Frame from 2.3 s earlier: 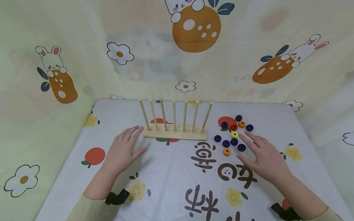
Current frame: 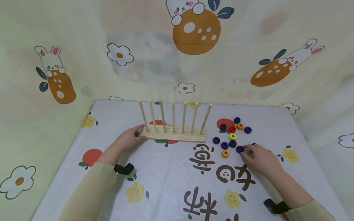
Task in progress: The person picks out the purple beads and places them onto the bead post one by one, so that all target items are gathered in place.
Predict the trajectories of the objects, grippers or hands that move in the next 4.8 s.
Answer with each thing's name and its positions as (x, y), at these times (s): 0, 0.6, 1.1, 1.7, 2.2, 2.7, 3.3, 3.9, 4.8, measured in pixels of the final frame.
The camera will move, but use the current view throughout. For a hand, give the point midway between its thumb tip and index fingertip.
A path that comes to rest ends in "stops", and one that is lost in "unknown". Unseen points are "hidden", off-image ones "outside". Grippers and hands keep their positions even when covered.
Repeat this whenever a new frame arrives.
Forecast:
purple bead: (240, 149) (240, 149) (240, 148) (240, 145) (238, 142) (234, 135) (231, 128) (225, 118) (215, 103)
right hand: (245, 150) (244, 149) (244, 149) (244, 147) (242, 143) (239, 137) (236, 131) (230, 120) (221, 105)

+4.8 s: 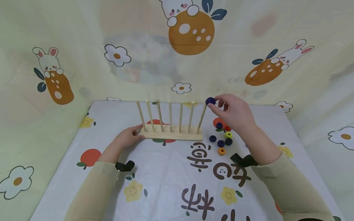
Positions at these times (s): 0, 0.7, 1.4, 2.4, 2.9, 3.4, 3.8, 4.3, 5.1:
purple bead: (210, 101) (206, 102) (205, 104) (197, 132) stops
right hand: (216, 103) (211, 104) (211, 107) (211, 107) (215, 112) (226, 121) (235, 131) (246, 140) (254, 146)

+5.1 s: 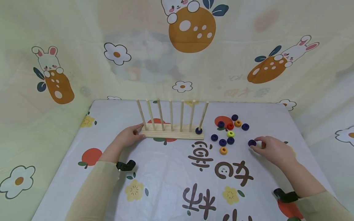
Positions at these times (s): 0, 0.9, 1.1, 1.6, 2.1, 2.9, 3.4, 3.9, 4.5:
purple bead: (252, 143) (252, 143) (252, 143) (251, 140) (248, 137) (241, 131) (237, 126) (233, 123) (227, 119)
right hand: (256, 145) (257, 145) (257, 144) (256, 142) (252, 139) (245, 133) (241, 128) (238, 124) (233, 121)

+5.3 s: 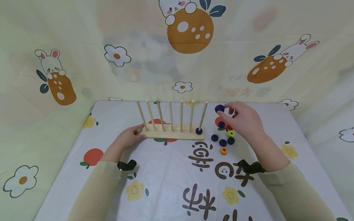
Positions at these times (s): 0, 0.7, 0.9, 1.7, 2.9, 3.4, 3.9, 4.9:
purple bead: (220, 109) (212, 100) (210, 101) (206, 101) (206, 103) (200, 128) stops
right hand: (225, 111) (218, 103) (217, 103) (212, 103) (212, 106) (212, 106) (213, 106) (226, 118)

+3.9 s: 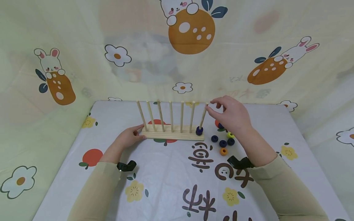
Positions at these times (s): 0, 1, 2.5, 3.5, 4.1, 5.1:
right hand: (214, 107) (226, 119) (236, 142) (236, 144) (236, 144) (236, 141)

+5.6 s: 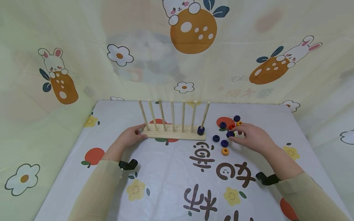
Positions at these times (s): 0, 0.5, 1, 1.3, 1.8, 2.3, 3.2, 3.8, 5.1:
purple bead: (230, 134) (227, 129) (226, 120) (224, 116) (223, 111) (221, 105) (213, 101) (209, 102) (204, 120)
right hand: (235, 136) (232, 131) (230, 121) (228, 118) (227, 113) (226, 107) (219, 103) (214, 104) (213, 105)

